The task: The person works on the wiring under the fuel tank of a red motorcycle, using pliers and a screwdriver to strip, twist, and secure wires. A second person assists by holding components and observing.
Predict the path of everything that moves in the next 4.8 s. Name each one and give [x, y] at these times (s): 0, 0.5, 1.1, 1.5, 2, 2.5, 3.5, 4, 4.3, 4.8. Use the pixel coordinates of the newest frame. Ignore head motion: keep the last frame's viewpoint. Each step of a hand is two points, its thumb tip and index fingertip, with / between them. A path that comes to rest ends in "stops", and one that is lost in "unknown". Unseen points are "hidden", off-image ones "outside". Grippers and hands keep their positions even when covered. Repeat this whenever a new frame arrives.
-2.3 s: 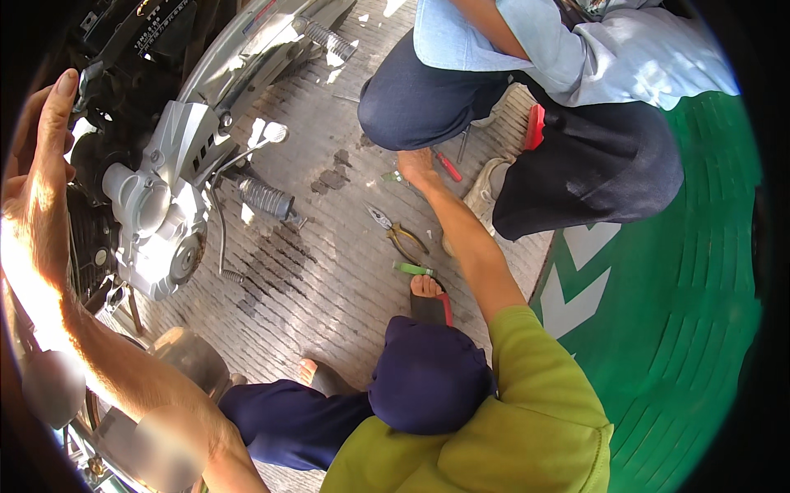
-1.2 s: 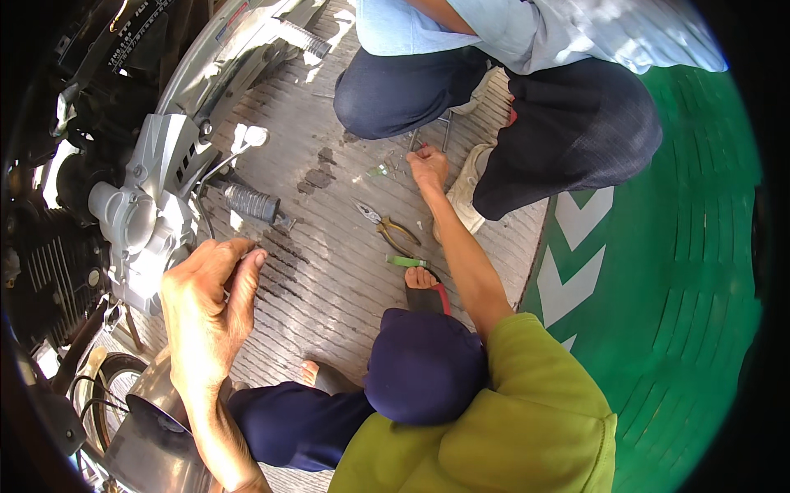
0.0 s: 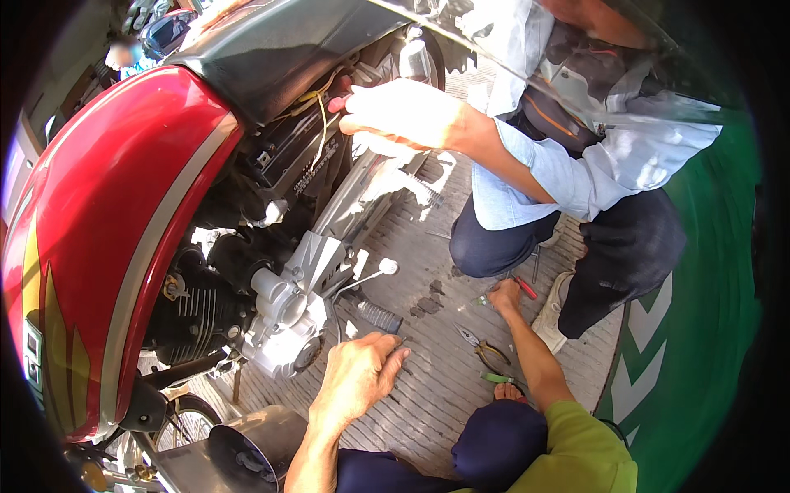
black cable with ring terminal: [273, 213] [273, 213] [273, 213] [273, 213] [273, 213] [273, 213] [273, 213] [273, 213] [252, 218] [252, 212]
small metal bolt: hidden [374, 357] [342, 369] [313, 379] [265, 393] [242, 383] [262, 347] hidden hidden hidden
left hand: [406, 356]/[398, 348] [373, 361]/[379, 347] [259, 404]/[267, 379] [221, 410]/[232, 387] [256, 401]/[265, 387] [229, 370]/[240, 358] [205, 349]/[222, 342] [186, 306]/[202, 299] [182, 265]/[200, 284] [163, 247]/[185, 257]
right hand: [493, 292]/[496, 288] [384, 370]/[377, 349] [242, 270]/[235, 241] [219, 361]/[212, 330] [264, 392]/[254, 384] [247, 377]/[222, 363] [266, 340]/[268, 334] [218, 256]/[206, 260] [180, 272]/[183, 259] [200, 247]/[202, 247]

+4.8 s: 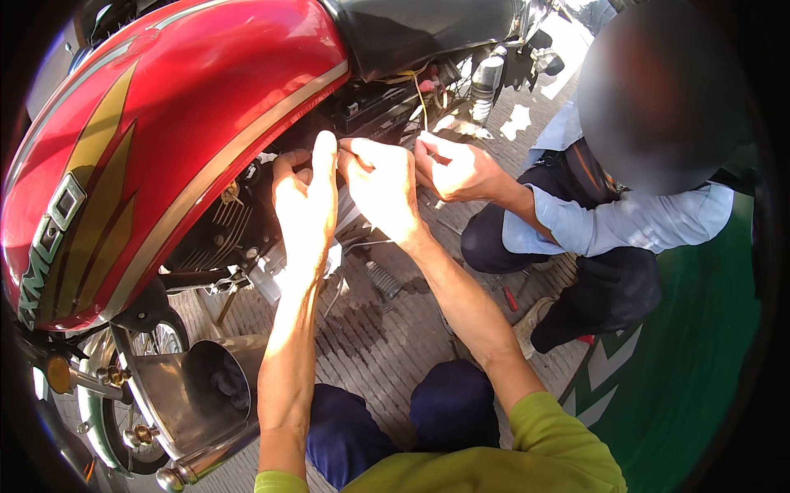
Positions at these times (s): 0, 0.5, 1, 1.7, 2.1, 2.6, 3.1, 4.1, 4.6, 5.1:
thin yellow wire: [423, 106] [423, 106] [446, 86] [437, 91] [444, 100] [442, 96] [439, 103] [428, 101] [431, 104] [437, 104]
left hand: [324, 137]/[316, 154] [352, 134]/[358, 141] [355, 127]/[358, 140] [420, 115]/[417, 120] [442, 119]/[447, 122] [444, 117]/[446, 120] [443, 126]/[448, 127] [430, 123]/[434, 121] [436, 128]/[439, 124] [442, 128]/[444, 123]
right hand: [344, 151]/[340, 151] [371, 132]/[376, 144] [451, 108]/[462, 108] [432, 127]/[442, 123] [471, 154]/[473, 157] [454, 138]/[449, 137] [466, 139]/[449, 139] [456, 127]/[450, 132] [456, 132]/[454, 131] [460, 131]/[459, 134]

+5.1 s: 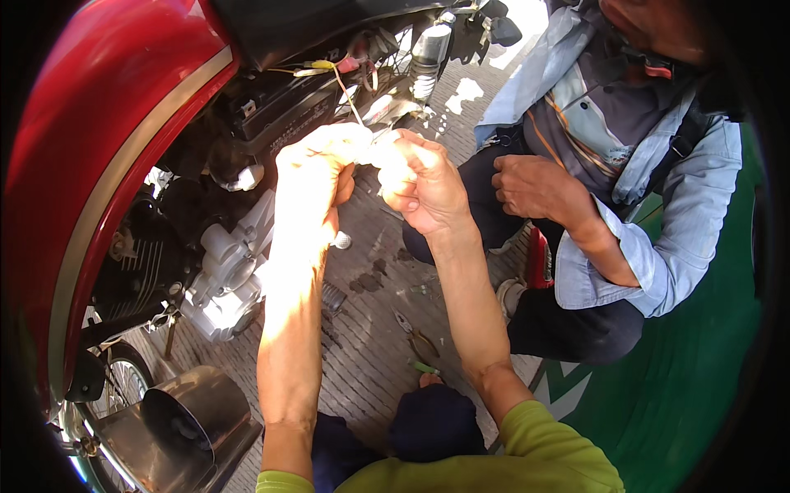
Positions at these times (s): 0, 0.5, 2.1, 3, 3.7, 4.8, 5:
thin yellow wire: [349, 99] [340, 97] [312, 92] [309, 101] [313, 88] [304, 106] [304, 106]
left hand: [358, 140]/[362, 130] [347, 140]/[355, 132] [334, 139]/[341, 136] [325, 152]/[336, 141] [324, 164]/[327, 158] [257, 195]/[235, 219] [287, 198]/[271, 203]
right hand: [388, 142]/[387, 148] [374, 151]/[385, 158] [344, 147]/[347, 141] [366, 147]/[375, 166] [349, 124]/[338, 124] [350, 216]/[334, 212] [359, 276]/[352, 264]

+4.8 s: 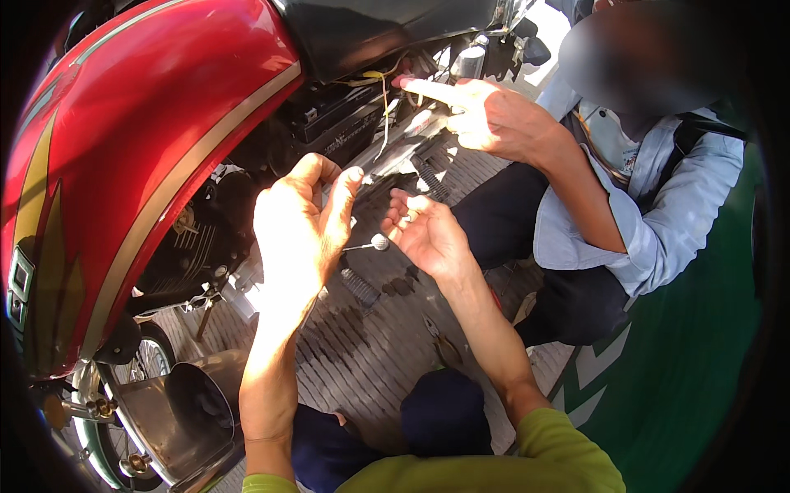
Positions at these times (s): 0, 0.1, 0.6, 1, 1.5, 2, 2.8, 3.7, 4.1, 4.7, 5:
thin yellow wire: [386, 117] [386, 117] [378, 114] [386, 94] stops
black cable with ring terminal: [305, 171] [305, 171] [305, 171] [301, 165] [297, 158] [294, 162] [284, 134] [310, 120] [304, 116] [300, 108] [299, 105]
left hand: [354, 170]/[333, 186] [369, 178]/[355, 181] [375, 153]/[371, 161] [329, 154]/[290, 159] [307, 148]/[294, 163] [286, 162]/[294, 162] [272, 137]/[276, 148] [320, 125]/[311, 137] [301, 122]/[294, 133] [300, 109]/[293, 115] [302, 103]/[292, 111]
right hand: [406, 201]/[393, 199] [406, 255]/[400, 245] [416, 183]/[409, 204] [367, 178]/[356, 180] [319, 164]/[306, 174] [307, 164]/[303, 164] [351, 123]/[349, 120] [423, 137]/[419, 124] [323, 113]/[320, 111] [319, 99]/[313, 101] [318, 94]/[311, 96]

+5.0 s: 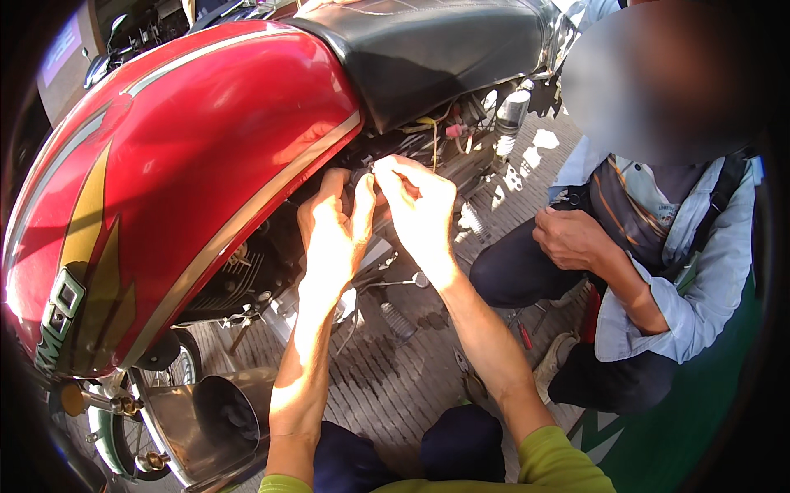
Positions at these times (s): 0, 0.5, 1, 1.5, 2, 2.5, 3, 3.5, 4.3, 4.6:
black cable with ring terminal: [362, 171] [357, 163] [358, 171] [352, 175] [359, 174] [372, 168] [385, 161] [390, 157] [399, 151] [395, 152]
small metal bolt: [372, 165] [367, 158] [366, 160] [358, 164] [366, 164] hidden hidden hidden [404, 153] [399, 154]
left hand: [370, 178]/[357, 182] [363, 173]/[352, 174] [345, 232]/[342, 241] [360, 343]/[368, 331] [344, 257]/[348, 254] [371, 168]/[374, 156] [378, 155]/[373, 145] [390, 148]/[386, 142] [389, 154]/[385, 141] [390, 156]/[384, 143]
right hand: [384, 169]/[376, 170] [375, 164]/[373, 158] [373, 167]/[370, 163] [364, 177]/[367, 165] [372, 176]/[375, 163] [378, 177]/[381, 164] [390, 173]/[392, 158] [401, 174]/[403, 158] [405, 162]/[407, 151] [406, 156]/[406, 151]

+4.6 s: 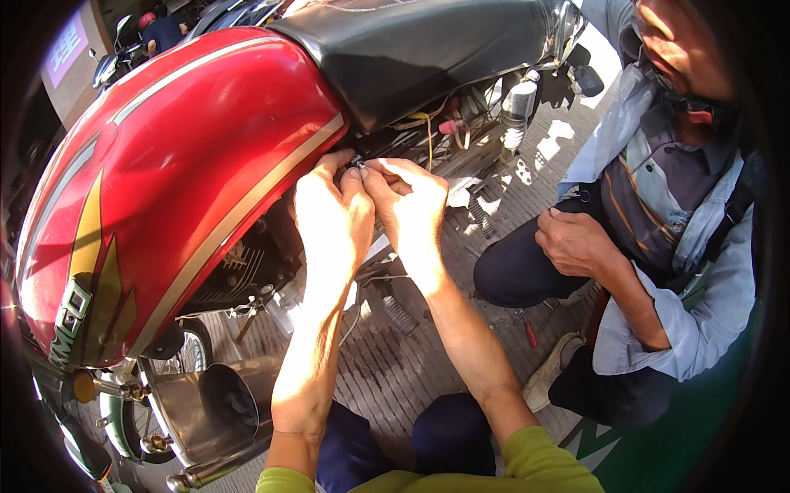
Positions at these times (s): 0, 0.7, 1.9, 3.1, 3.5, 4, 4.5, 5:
thin yellow wire: [431, 144] [431, 144] [431, 144] [431, 144] [431, 144] [431, 144] [425, 157] [427, 160]
black cable with ring terminal: [358, 165] [356, 171] [347, 177] [316, 188] [315, 214] [315, 250] stops
left hand: [351, 170]/[348, 156] [350, 173]/[353, 161] [346, 174]/[344, 163] [319, 183]/[322, 170] [287, 226]/[296, 223] [401, 217]/[396, 211] [400, 228]/[403, 223] [398, 228]/[398, 217]
right hand: [369, 169]/[371, 162] [363, 169]/[366, 167] [444, 215]/[445, 218] [357, 196]/[350, 184] [414, 242]/[414, 224] [432, 209]/[423, 195] [415, 220]/[409, 208] [416, 222]/[408, 213]

